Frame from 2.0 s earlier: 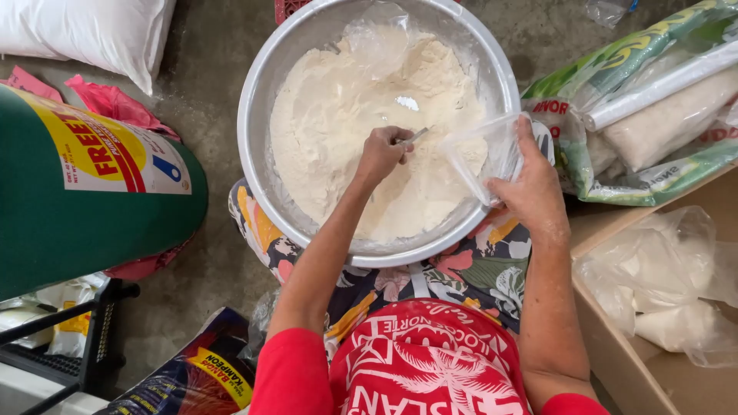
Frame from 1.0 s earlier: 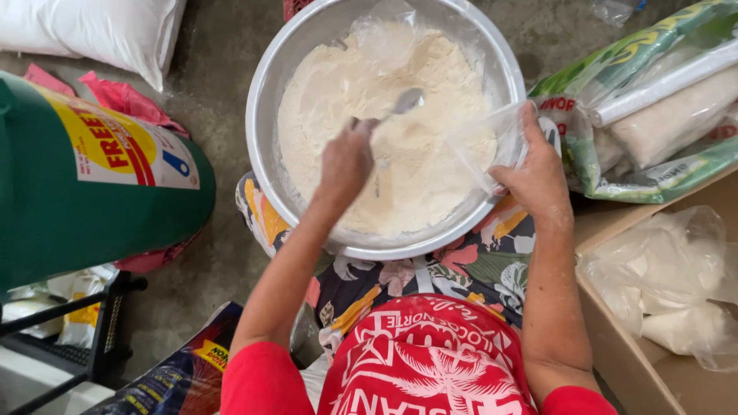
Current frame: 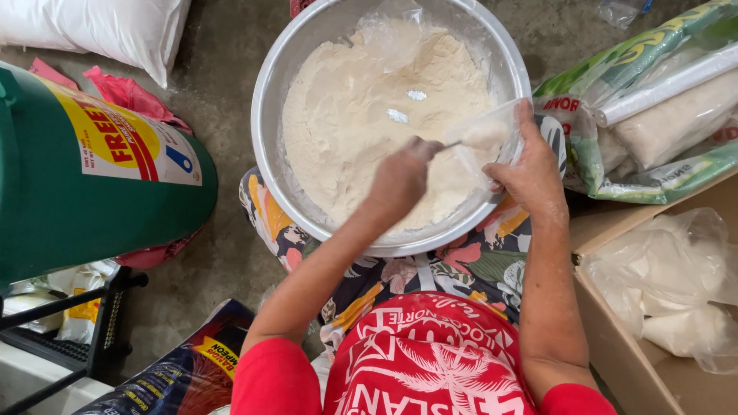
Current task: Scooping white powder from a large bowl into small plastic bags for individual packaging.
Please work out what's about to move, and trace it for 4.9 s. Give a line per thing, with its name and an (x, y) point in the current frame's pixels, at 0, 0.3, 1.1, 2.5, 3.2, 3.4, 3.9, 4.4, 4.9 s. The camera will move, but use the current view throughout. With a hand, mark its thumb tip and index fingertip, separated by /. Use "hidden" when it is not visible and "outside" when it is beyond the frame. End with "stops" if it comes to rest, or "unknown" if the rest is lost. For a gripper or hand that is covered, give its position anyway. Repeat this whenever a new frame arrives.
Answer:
metal spoon: (457, 143) (402, 104) (441, 103) (435, 112) (407, 128) (374, 116) (407, 152) (434, 129) (362, 118)
open clear plastic bag of powder: (487, 148) (485, 148) (489, 149) (489, 152) (473, 165) (465, 168) (458, 176) (467, 161) (473, 153)
left hand: (423, 161)/(440, 144) (379, 134)/(388, 116) (413, 129)/(422, 116) (408, 135)/(416, 123) (369, 161)/(388, 139) (357, 139)/(363, 127) (399, 163)/(405, 154) (404, 144)/(415, 133) (336, 145)/(342, 134)
right hand: (486, 172)/(521, 101) (486, 176)/(524, 106) (489, 177)/(530, 106) (490, 179)/(531, 108) (491, 186)/(524, 119) (485, 192)/(510, 127) (477, 194)/(510, 129) (488, 172)/(523, 114) (489, 170)/(524, 109)

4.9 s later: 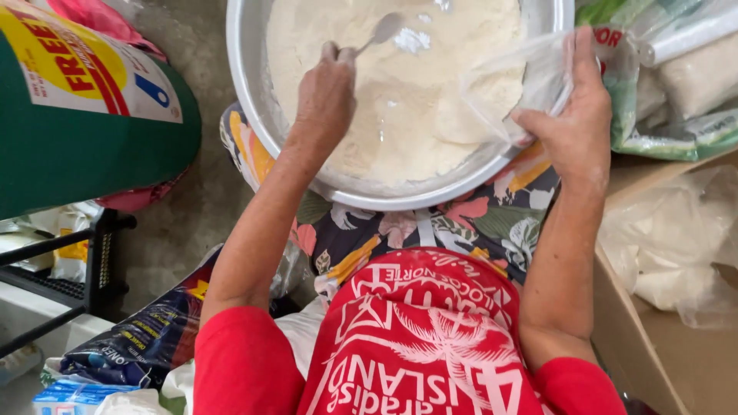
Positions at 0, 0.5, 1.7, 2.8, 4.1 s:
metal spoon: (369, 44) (405, 83) (396, 46) outside (424, 26)
left hand: (337, 78)/(344, 64) (391, 99)/(401, 89) (392, 77)/(400, 58) (377, 49)/(389, 12) (410, 41)/(417, 31)
right hand: (522, 114)/(580, 33) (517, 113)/(577, 26) (522, 118)/(595, 21) (507, 110)/(578, 14) (521, 114)/(590, 23)

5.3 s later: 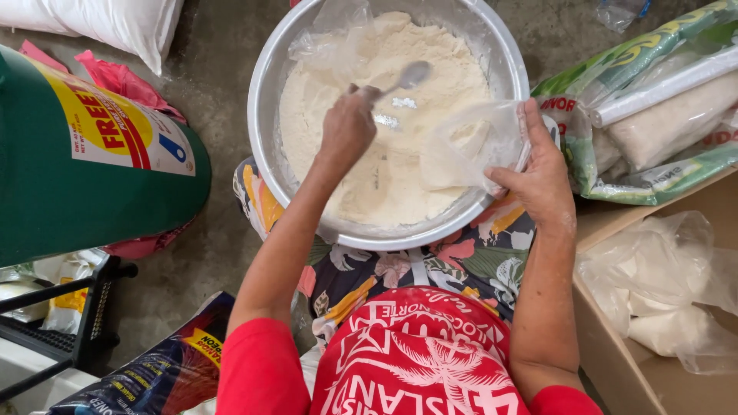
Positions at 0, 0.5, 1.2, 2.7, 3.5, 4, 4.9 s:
metal spoon: (395, 86) (410, 107) (457, 116) (416, 89) (428, 93) (446, 114) (380, 78)
open clear plastic bag of powder: (473, 145) (471, 149) (471, 145) (457, 151) (468, 149) (472, 149) (467, 156)
left hand: (362, 109)/(380, 94) (398, 122)/(405, 110) (409, 140)/(432, 120) (378, 121)/(395, 101) (401, 111)/(407, 104) (405, 140)/(423, 122) (360, 106)/(372, 86)
right hand: (490, 171)/(532, 99) (487, 176)/(533, 105) (486, 165)/(533, 94) (478, 173)/(518, 104) (487, 171)/(532, 107) (492, 170)/(535, 103) (480, 181)/(525, 111)

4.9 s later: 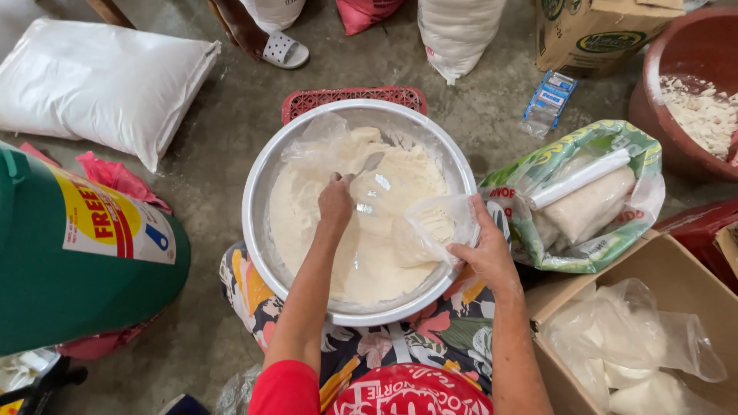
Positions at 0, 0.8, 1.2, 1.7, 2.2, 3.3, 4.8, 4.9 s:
metal spoon: (361, 171) (405, 191) (363, 186) (381, 201) (419, 216) (403, 185) (402, 183) (407, 189)
left hand: (344, 192)/(354, 176) (386, 201)/(388, 192) (344, 205)/(350, 193) (376, 207)/(378, 203) (389, 222)/(402, 218) (384, 196)/(389, 190) (377, 193)/(384, 186) (380, 198)/(389, 191)

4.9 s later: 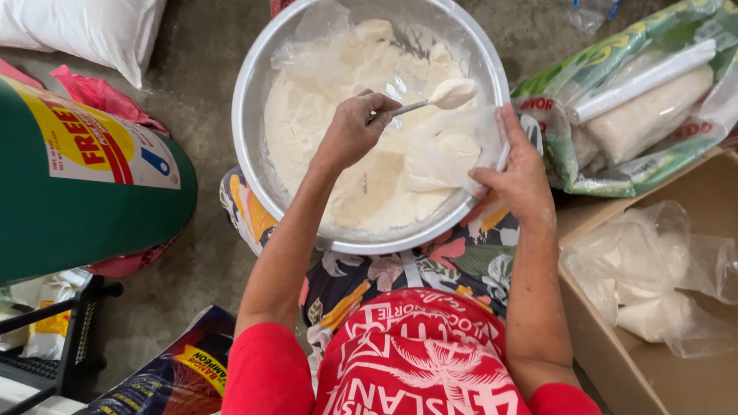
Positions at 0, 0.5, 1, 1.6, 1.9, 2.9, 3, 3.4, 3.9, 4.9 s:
metal spoon: (420, 105) (344, 114) (359, 195) (426, 144) (432, 146) (318, 164) (317, 177) (335, 176) (411, 132) (333, 177)
open clear plastic bag of powder: (452, 150) (456, 147) (450, 148) (448, 148) (449, 157) (447, 156) (445, 159) (442, 160) (437, 144) (439, 145)
left hand: (388, 117)/(398, 108) (313, 134)/(326, 123) (332, 193)/(348, 191) (399, 154)/(409, 147) (394, 158)/(403, 153) (307, 165)/(309, 167) (311, 179)/(314, 177) (307, 173)/(326, 169) (391, 128)/(388, 130) (317, 178)/(328, 172)
right hand: (474, 174)/(511, 105) (470, 172)/(508, 101) (475, 173)/(500, 108) (459, 175)/(489, 103) (463, 180)/(490, 111) (477, 168)/(492, 114) (474, 170)/(488, 115) (471, 170)/(486, 113) (455, 168)/(469, 103) (461, 171)/(485, 104)

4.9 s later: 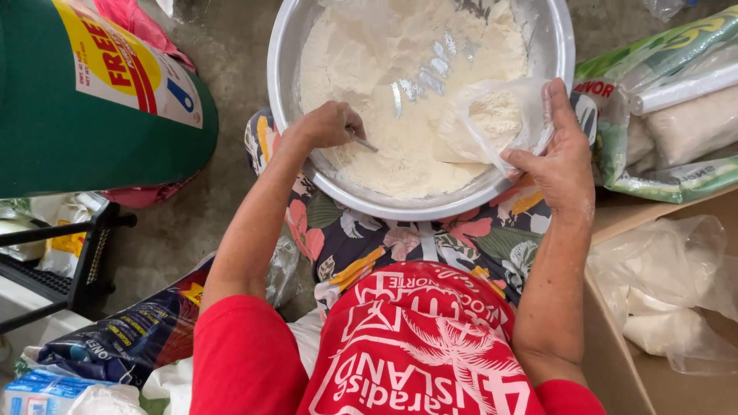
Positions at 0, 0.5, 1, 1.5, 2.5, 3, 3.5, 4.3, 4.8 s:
metal spoon: (364, 143) (446, 101) (375, 79) (396, 149) (384, 87) (392, 161) (489, 119) (428, 103) hidden
left hand: (348, 141)/(359, 137) (421, 85)/(426, 93) (342, 77)/(355, 79) (375, 141)/(385, 142) (354, 89)/(365, 84) (369, 155)/(378, 153) (446, 119)/(457, 117) (444, 118)/(432, 114) (487, 101)/(466, 104)
right hand: (509, 154)/(552, 82) (508, 156)/(551, 86) (511, 156)/(552, 84) (500, 159)/(558, 80) (511, 163)/(566, 89) (512, 162)/(562, 86) (502, 162)/(548, 83) (506, 158)/(543, 86) (511, 151)/(548, 81)

